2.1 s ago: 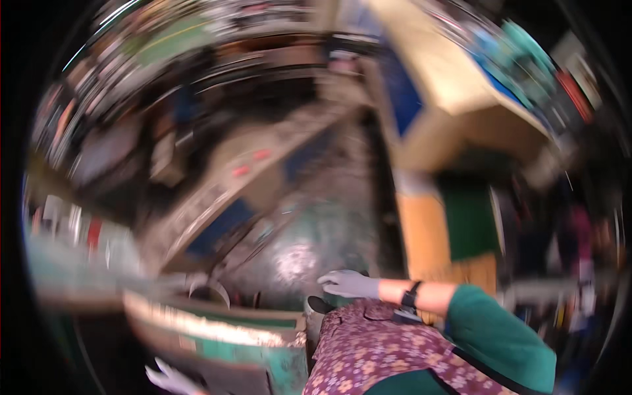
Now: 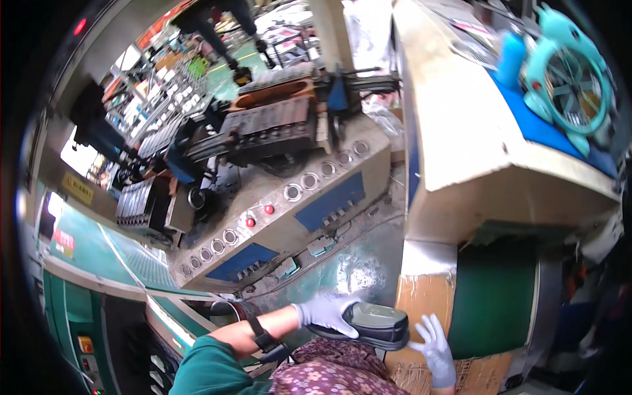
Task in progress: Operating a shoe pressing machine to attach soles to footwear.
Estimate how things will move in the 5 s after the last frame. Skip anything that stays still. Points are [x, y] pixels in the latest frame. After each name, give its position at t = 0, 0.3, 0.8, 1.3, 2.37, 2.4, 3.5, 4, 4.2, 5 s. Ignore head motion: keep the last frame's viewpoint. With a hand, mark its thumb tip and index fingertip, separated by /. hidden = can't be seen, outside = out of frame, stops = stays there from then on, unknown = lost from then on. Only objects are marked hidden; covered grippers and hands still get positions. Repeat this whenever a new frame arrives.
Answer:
black slip-on shoe on a pale green last: [360, 324] [302, 236] [274, 76] [273, 93] [263, 95] [263, 95] [263, 95] hidden hidden hidden
black slip-on shoe on a pale green last: hidden hidden [151, 170] [151, 170] [151, 170] [151, 170] [151, 170] [171, 174] [170, 178] [150, 261]
left hand: [355, 337]/[362, 308] [293, 244]/[300, 211] [278, 245]/[278, 237] [287, 319]/[290, 320] [214, 348]/[205, 350] [217, 347]/[205, 349] [235, 352]/[215, 351] [238, 353]/[219, 353] [236, 355]/[218, 354] [177, 319]/[171, 314]
right hand: [418, 349]/[420, 318] [326, 252]/[338, 224] [295, 76]/[304, 67] [286, 92]/[288, 85] [314, 183]/[319, 199] [323, 195]/[329, 211] [171, 185]/[170, 179] [182, 177]/[182, 173] [180, 179]/[180, 170] [174, 265]/[169, 246]

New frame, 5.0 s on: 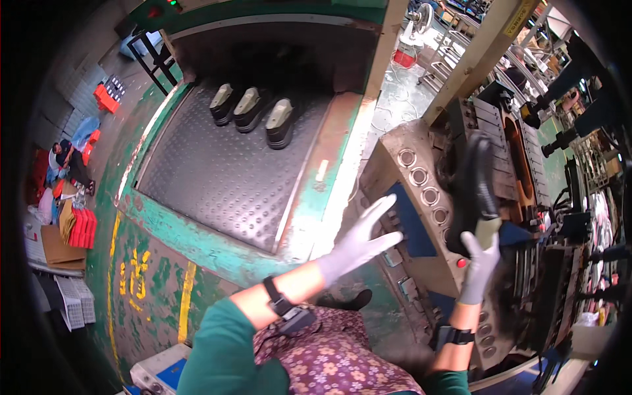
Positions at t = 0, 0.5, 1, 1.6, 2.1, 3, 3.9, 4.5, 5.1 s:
black slip-on shoe on a pale green last: [478, 193] [236, 171] [193, 174] [208, 146] stops
black slip-on shoe on a pale green last: hidden hidden hidden hidden hidden hidden outside [562, 218] [533, 163]
left hand: [394, 242]/[389, 204] [239, 204]/[234, 167] [194, 182]/[200, 159] [257, 187]/[262, 172] outside outside outside [328, 196]/[319, 177] [331, 197]/[321, 181]
right hand: [467, 232]/[485, 217] [227, 238]/[245, 209] [268, 276]/[279, 258] [314, 380]/[320, 376] outside outside outside [548, 234]/[550, 228] [531, 166]/[529, 167]

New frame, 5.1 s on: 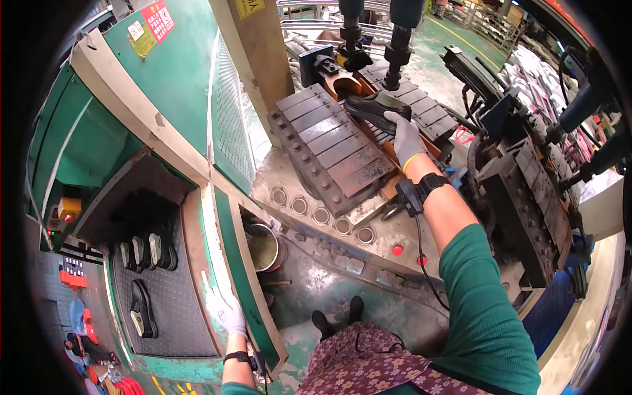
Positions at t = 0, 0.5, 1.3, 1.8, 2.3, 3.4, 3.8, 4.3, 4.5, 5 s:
black slip-on shoe on a pale green last: hidden hidden [542, 205] [542, 205] [542, 205] [542, 205] [542, 205] [521, 186] [524, 186] [538, 187]
black slip-on shoe on a pale green last: [380, 114] [379, 111] [375, 111] [391, 96] [391, 96] [391, 96] [391, 96] [391, 96] [391, 96] hidden
left hand: [228, 291]/[216, 284] [229, 291]/[217, 282] [228, 290]/[217, 282] [227, 288]/[213, 276] [230, 290]/[219, 278] [230, 283]/[222, 280] [226, 284]/[214, 273] [304, 347]/[296, 339] [292, 365]/[287, 361] [302, 345]/[299, 338]
right hand: [392, 111]/[394, 111] [385, 122]/[391, 115] [384, 136]/[398, 124] [414, 142]/[421, 131] [396, 346]/[396, 344] [418, 338]/[409, 344] [567, 264]/[560, 260] [527, 205]/[533, 189] [527, 203]/[531, 186] [541, 212]/[551, 192]

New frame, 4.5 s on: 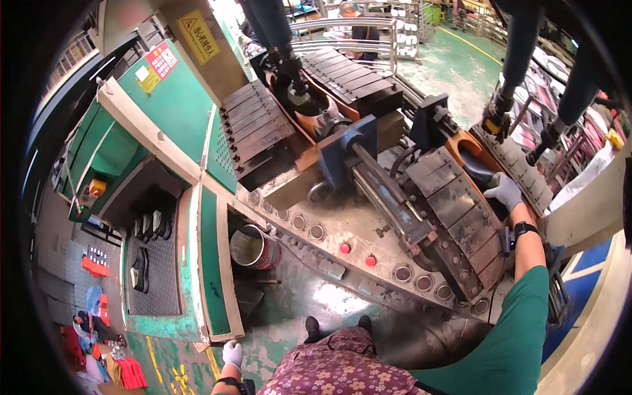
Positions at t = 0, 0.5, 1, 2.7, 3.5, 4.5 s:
black slip-on shoe on a pale green last: [485, 177] [493, 173] [496, 170] hidden hidden hidden
left hand: [239, 342]/[237, 339] [244, 322]/[243, 315] [308, 305]/[318, 274] [229, 303]/[236, 294] outside outside
right hand: [486, 195]/[495, 176] [498, 201]/[513, 175] [485, 232]/[514, 194] outside outside outside

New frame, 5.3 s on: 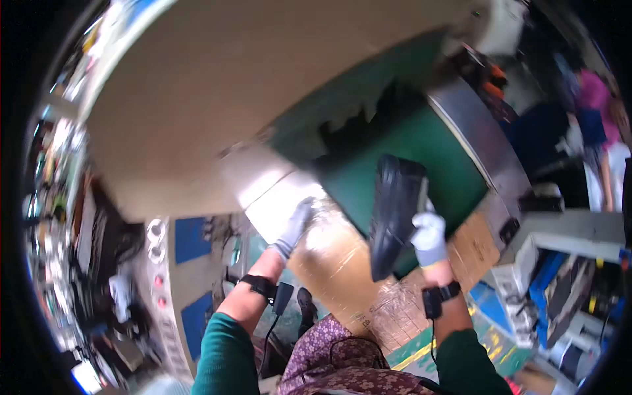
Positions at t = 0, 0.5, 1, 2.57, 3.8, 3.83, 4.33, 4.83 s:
black slip-on shoe on a pale green last: [396, 212] [248, 367] [109, 331] [94, 199] [72, 235] [72, 235] [72, 235] hidden
left hand: [312, 208]/[313, 198] [270, 377]/[253, 358] [110, 348]/[100, 324] [217, 336]/[224, 331] outside outside outside outside
right hand: [420, 219]/[414, 186] [253, 370]/[221, 362] [141, 369]/[121, 325] [103, 186]/[96, 180] [172, 239]/[179, 242] [174, 242]/[181, 245] [141, 330]/[144, 330] [111, 319]/[109, 312]

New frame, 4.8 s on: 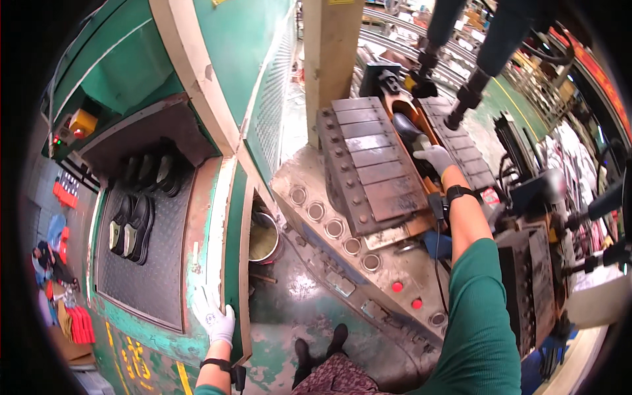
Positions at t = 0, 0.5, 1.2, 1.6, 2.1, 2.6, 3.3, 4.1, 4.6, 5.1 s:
black slip-on shoe on a pale green last: [414, 138] [413, 137] [347, 178] [157, 282] [156, 243] hidden hidden hidden hidden [151, 232]
left hand: [225, 310]/[202, 288] [225, 312]/[201, 290] [225, 302]/[217, 282] [165, 310]/[152, 285] [153, 236]/[156, 231] [244, 343]/[253, 331] outside outside outside outside
right hand: [413, 158]/[418, 153] [418, 158]/[426, 141] [353, 231]/[368, 189] [176, 329]/[180, 292] [188, 358]/[191, 339] outside outside outside outside outside

